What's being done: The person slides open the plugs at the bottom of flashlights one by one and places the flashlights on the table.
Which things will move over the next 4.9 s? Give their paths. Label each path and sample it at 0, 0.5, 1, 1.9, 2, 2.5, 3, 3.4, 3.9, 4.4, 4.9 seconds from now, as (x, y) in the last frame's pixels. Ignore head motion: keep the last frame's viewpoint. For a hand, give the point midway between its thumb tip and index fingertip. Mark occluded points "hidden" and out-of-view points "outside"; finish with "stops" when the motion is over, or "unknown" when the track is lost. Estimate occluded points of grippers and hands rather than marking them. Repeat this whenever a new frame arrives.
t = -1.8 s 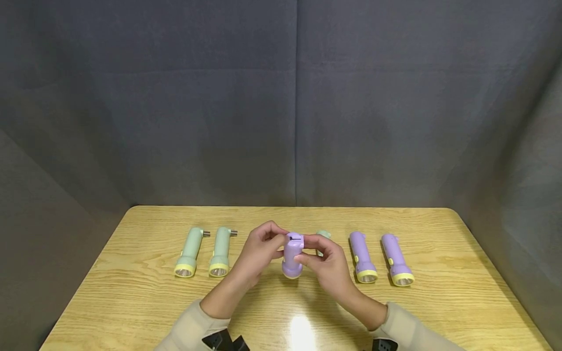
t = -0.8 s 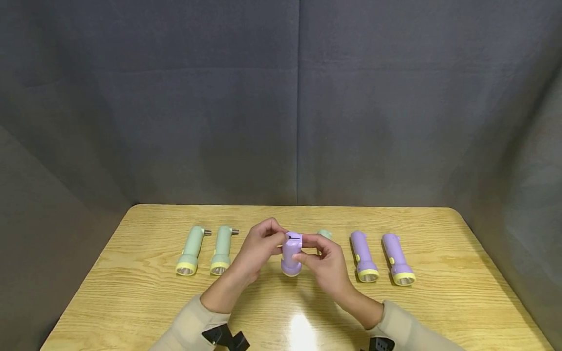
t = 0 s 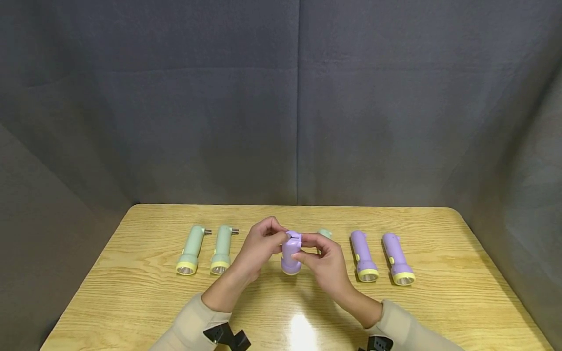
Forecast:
right hand: (294, 243) (294, 244) (294, 244) (293, 242) (294, 242) (297, 240) (300, 239) (300, 238) stops

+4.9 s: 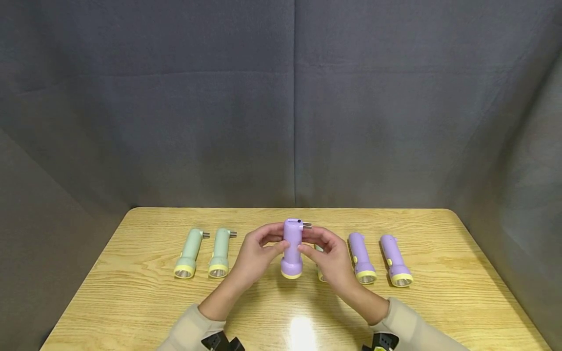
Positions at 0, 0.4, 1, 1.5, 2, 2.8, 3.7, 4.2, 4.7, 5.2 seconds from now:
purple flashlight with yellow rim: (292, 249) (290, 244) (288, 242) (291, 241) (288, 242) (279, 244) (262, 251) (258, 253) stops
left hand: (289, 232) (286, 225) (282, 222) (284, 227) (282, 228) (275, 232) (258, 238) (255, 239) stops
right hand: (300, 236) (297, 240) (292, 249) (295, 245) (293, 244) (283, 246) (266, 249) (262, 251) stops

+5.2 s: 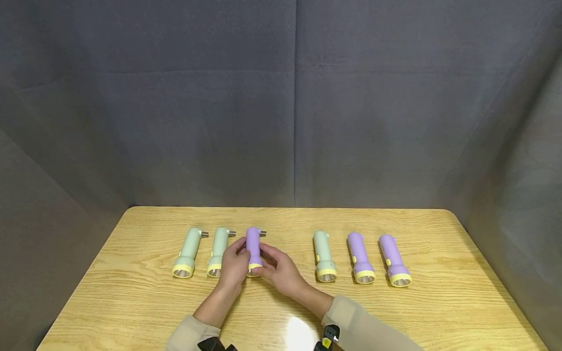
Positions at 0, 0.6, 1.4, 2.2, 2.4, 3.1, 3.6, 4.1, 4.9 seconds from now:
left hand: (251, 240) (251, 240) (251, 238) (266, 233) (274, 235) (298, 241) (309, 237) (310, 233) (317, 235)
right hand: (258, 250) (257, 253) (258, 252) (276, 264) (285, 268) (317, 265) (325, 257) stops

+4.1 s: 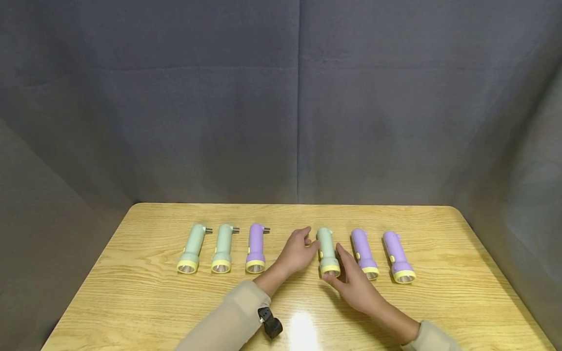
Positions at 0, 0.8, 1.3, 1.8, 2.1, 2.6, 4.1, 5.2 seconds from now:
green flashlight with yellow rim: (328, 253) (328, 253) (328, 252) (327, 253) (328, 252) (329, 250) (312, 252) (301, 249)
left hand: (314, 230) (321, 232) (320, 233) (320, 233) (322, 232) (323, 229) (306, 229) (297, 227)
right hand: (329, 253) (328, 252) (327, 252) (325, 251) (325, 251) (327, 250) (312, 253) (303, 249)

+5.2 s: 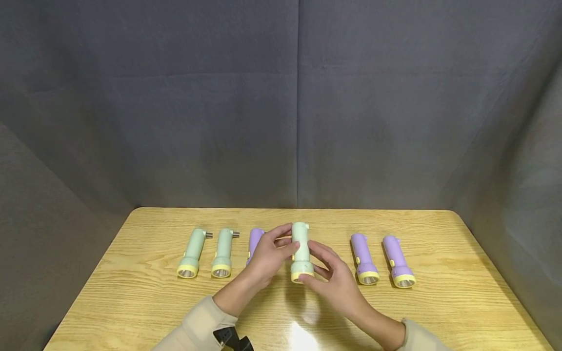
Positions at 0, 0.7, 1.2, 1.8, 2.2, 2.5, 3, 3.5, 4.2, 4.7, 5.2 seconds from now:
green flashlight with yellow rim: (301, 253) (306, 254) (307, 255) (308, 255) (310, 257) (311, 257) (310, 257) stops
left hand: (297, 230) (302, 232) (304, 234) (305, 236) (306, 237) (306, 236) (307, 236) (305, 237) (304, 241) stops
right hand: (303, 253) (311, 242) (312, 238) (311, 239) (312, 241) (312, 244) (314, 247) (312, 249) (310, 253) stops

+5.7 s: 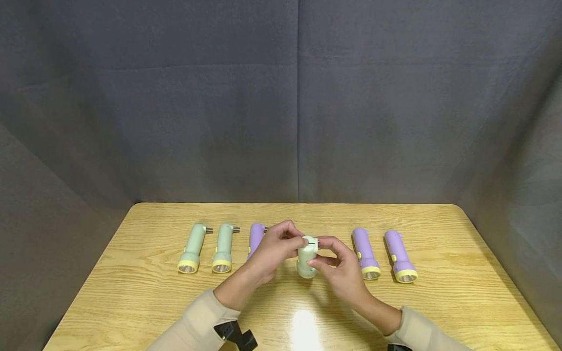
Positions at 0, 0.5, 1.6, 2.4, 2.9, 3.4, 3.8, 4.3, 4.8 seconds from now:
green flashlight with yellow rim: (307, 256) (307, 256) (307, 256) (309, 253) (309, 253) (309, 253) (311, 251) (311, 249) (307, 245)
left hand: (305, 238) (305, 238) (308, 236) (309, 237) (307, 239) (307, 236) (308, 230) (306, 225) (301, 219)
right hand: (309, 250) (308, 248) (308, 248) (312, 244) (313, 244) (313, 241) (317, 238) (318, 237) (313, 240)

